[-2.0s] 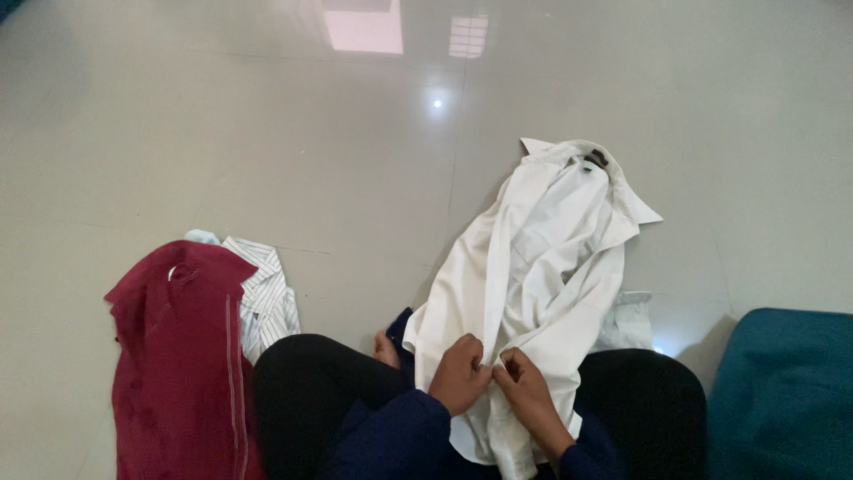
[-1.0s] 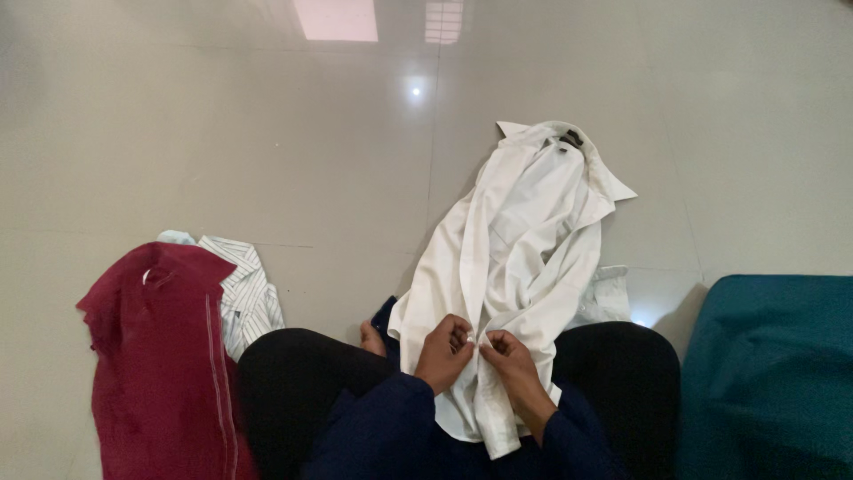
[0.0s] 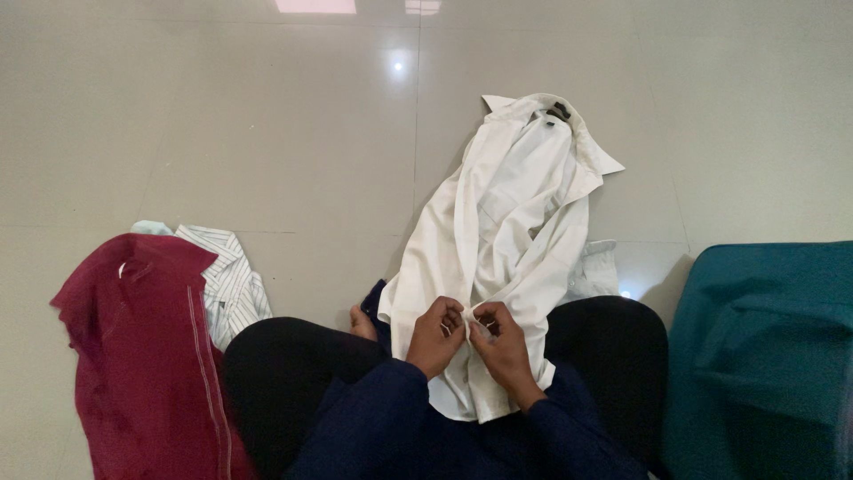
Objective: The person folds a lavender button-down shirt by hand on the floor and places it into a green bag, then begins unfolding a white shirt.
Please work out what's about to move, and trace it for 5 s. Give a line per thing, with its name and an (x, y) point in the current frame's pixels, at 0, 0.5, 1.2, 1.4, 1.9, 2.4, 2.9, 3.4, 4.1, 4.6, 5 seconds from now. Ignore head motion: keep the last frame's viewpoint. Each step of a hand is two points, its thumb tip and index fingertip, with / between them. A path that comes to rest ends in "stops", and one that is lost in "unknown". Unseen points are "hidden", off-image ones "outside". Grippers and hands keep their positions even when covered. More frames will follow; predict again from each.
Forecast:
left hand: (464, 326)/(460, 311) (465, 326)/(461, 319) (466, 325)/(463, 323) (467, 326)/(465, 323) (463, 326)/(461, 324) (464, 329)/(461, 323) (464, 327)/(461, 319) (468, 325)/(462, 321) (461, 322)/(454, 308) (463, 325)/(459, 313) (424, 281)/(413, 276)
right hand: (472, 326)/(478, 313) (473, 321)/(477, 310) (476, 321)/(481, 312) (477, 321)/(481, 313) (473, 323)/(478, 315) (477, 318)/(474, 314) (470, 324)/(470, 318) (462, 333)/(467, 323) (466, 328)/(467, 325) (467, 332)/(469, 328) (509, 276)/(510, 273)

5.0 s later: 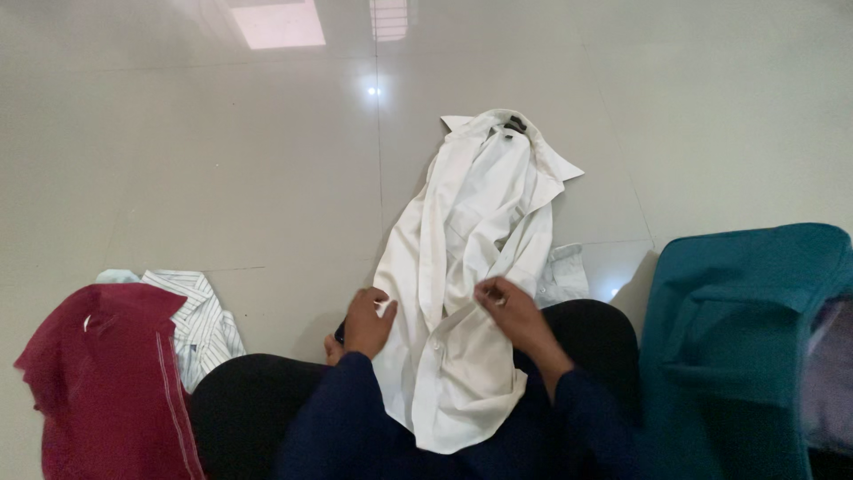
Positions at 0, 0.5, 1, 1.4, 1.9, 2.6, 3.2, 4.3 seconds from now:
left hand: (395, 306)/(385, 301) (386, 320)/(385, 282) (376, 320)/(374, 304) (414, 313)/(400, 311) (417, 292)/(414, 288) (447, 316)/(454, 307) (435, 314)/(431, 319) (440, 311)/(440, 307)
right hand: (476, 296)/(477, 292) (502, 239)/(509, 239) (503, 208)/(509, 194) (471, 313)/(471, 309) (472, 318)/(476, 323) (474, 292)/(484, 314) (482, 286)/(475, 297) (469, 313)/(476, 316)

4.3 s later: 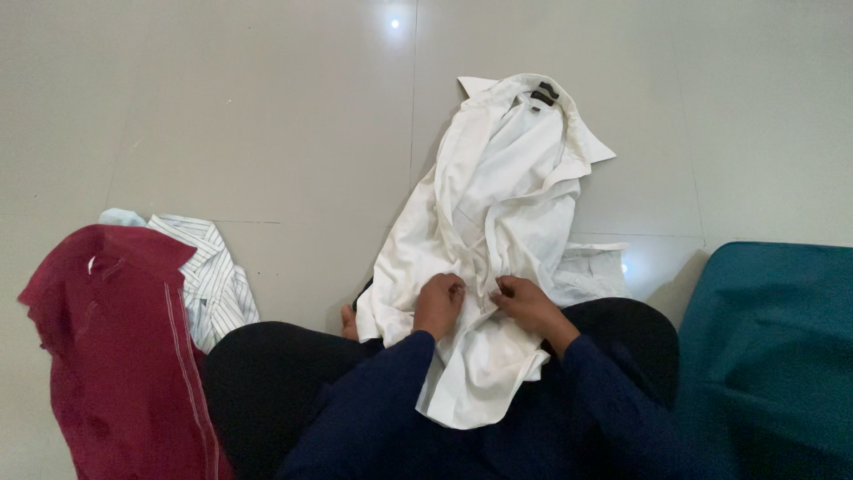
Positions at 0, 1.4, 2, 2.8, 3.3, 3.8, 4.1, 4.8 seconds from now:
left hand: (460, 293)/(461, 289) (444, 303)/(438, 299) (454, 303)/(453, 301) (453, 301)/(451, 303) (454, 305)/(451, 306) (455, 303)/(455, 305) (458, 299)/(456, 304) (454, 296)/(452, 297)
right hand: (491, 297)/(498, 300) (465, 312)/(474, 308) (464, 308)/(468, 305) (474, 296)/(463, 306) (464, 304)/(460, 307) stops

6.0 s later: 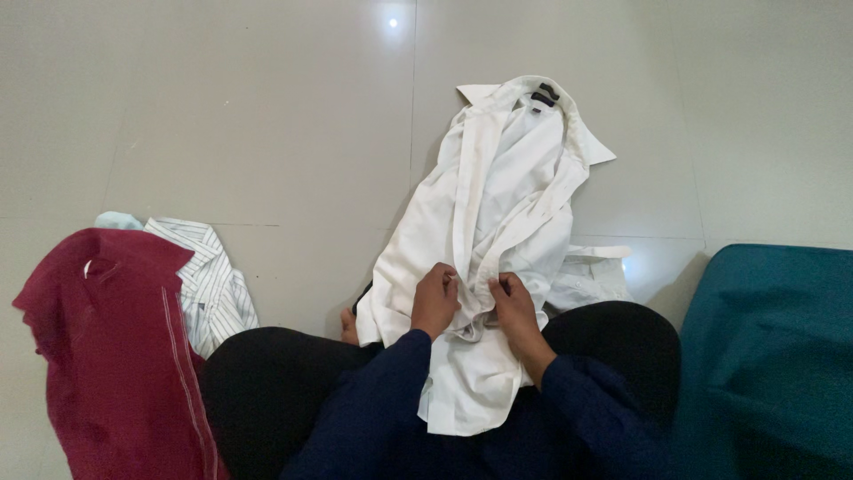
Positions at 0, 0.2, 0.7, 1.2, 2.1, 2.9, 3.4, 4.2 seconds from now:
left hand: (456, 283)/(456, 277) (466, 277)/(462, 267) (470, 277)/(471, 272) (467, 267)/(462, 266) (466, 272)/(464, 278) (471, 271)/(471, 275) stops
right hand: (491, 280)/(489, 285) (489, 273)/(490, 277) (486, 280)/(488, 282) (480, 274)/(485, 279) (478, 281)/(486, 279) (480, 277)/(478, 271) (481, 277)/(480, 272) (487, 277)/(483, 281)

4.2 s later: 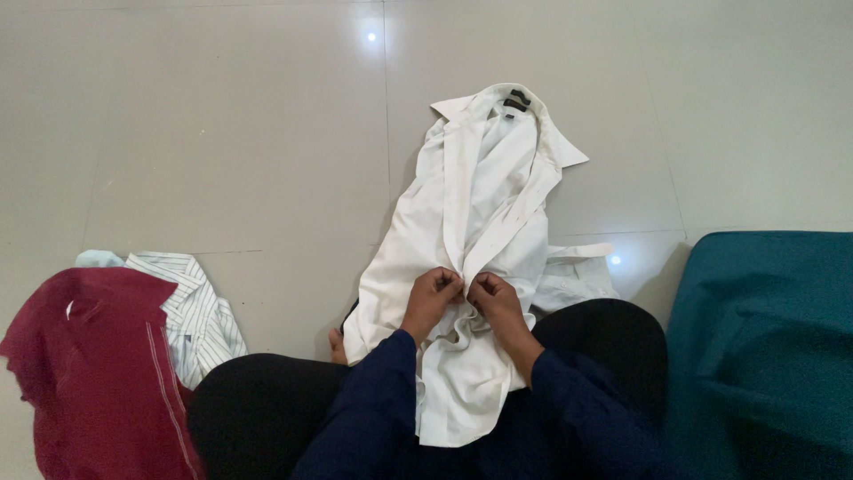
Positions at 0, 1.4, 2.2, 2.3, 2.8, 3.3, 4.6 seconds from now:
left hand: (459, 282)/(460, 284) (463, 279)/(460, 287) (444, 252)/(444, 247) (455, 247)/(452, 244) (470, 252)/(464, 245) (454, 251)/(448, 248) (450, 265)/(450, 266)
right hand: (472, 285)/(469, 288) (478, 275)/(474, 278) (486, 256)/(491, 258) (486, 256)/(489, 257) (485, 257)/(487, 257) (472, 258)/(479, 259) (464, 267)/(458, 268)

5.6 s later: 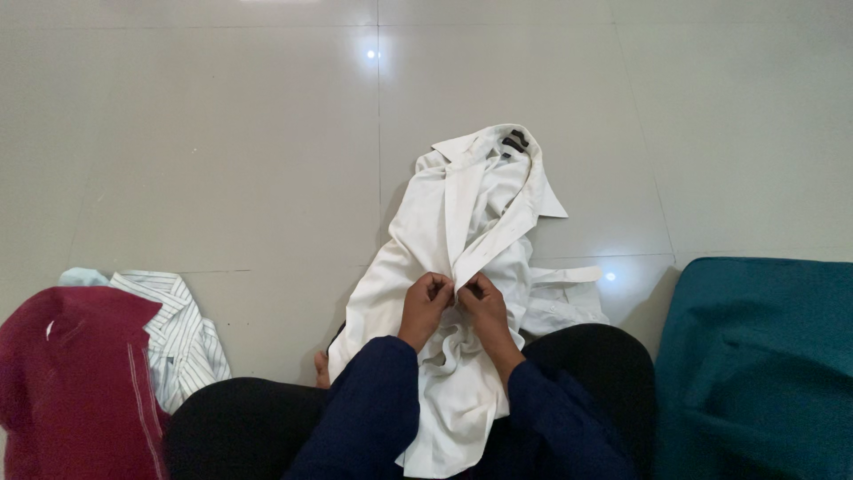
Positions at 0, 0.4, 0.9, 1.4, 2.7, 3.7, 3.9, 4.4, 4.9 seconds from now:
white button-down shirt: (456, 272) (458, 271) (458, 271) (456, 270) (460, 270) (463, 269) (459, 272) (430, 299) (423, 308)
left hand: (452, 285)/(451, 287) (453, 284)/(450, 286) (452, 282)/(448, 283) (451, 281)/(452, 283) (462, 285)/(457, 282) (459, 249)/(451, 245) (441, 246)/(442, 241) (412, 310)/(408, 301) (420, 323)/(416, 318)
right hand: (461, 289)/(458, 285) (466, 279)/(460, 283) (464, 284)/(457, 281) (461, 287)/(462, 283) (475, 281)/(472, 287) (490, 265)/(493, 268) (488, 260)/(493, 263) (435, 297)/(439, 299) (428, 316)/(435, 319)

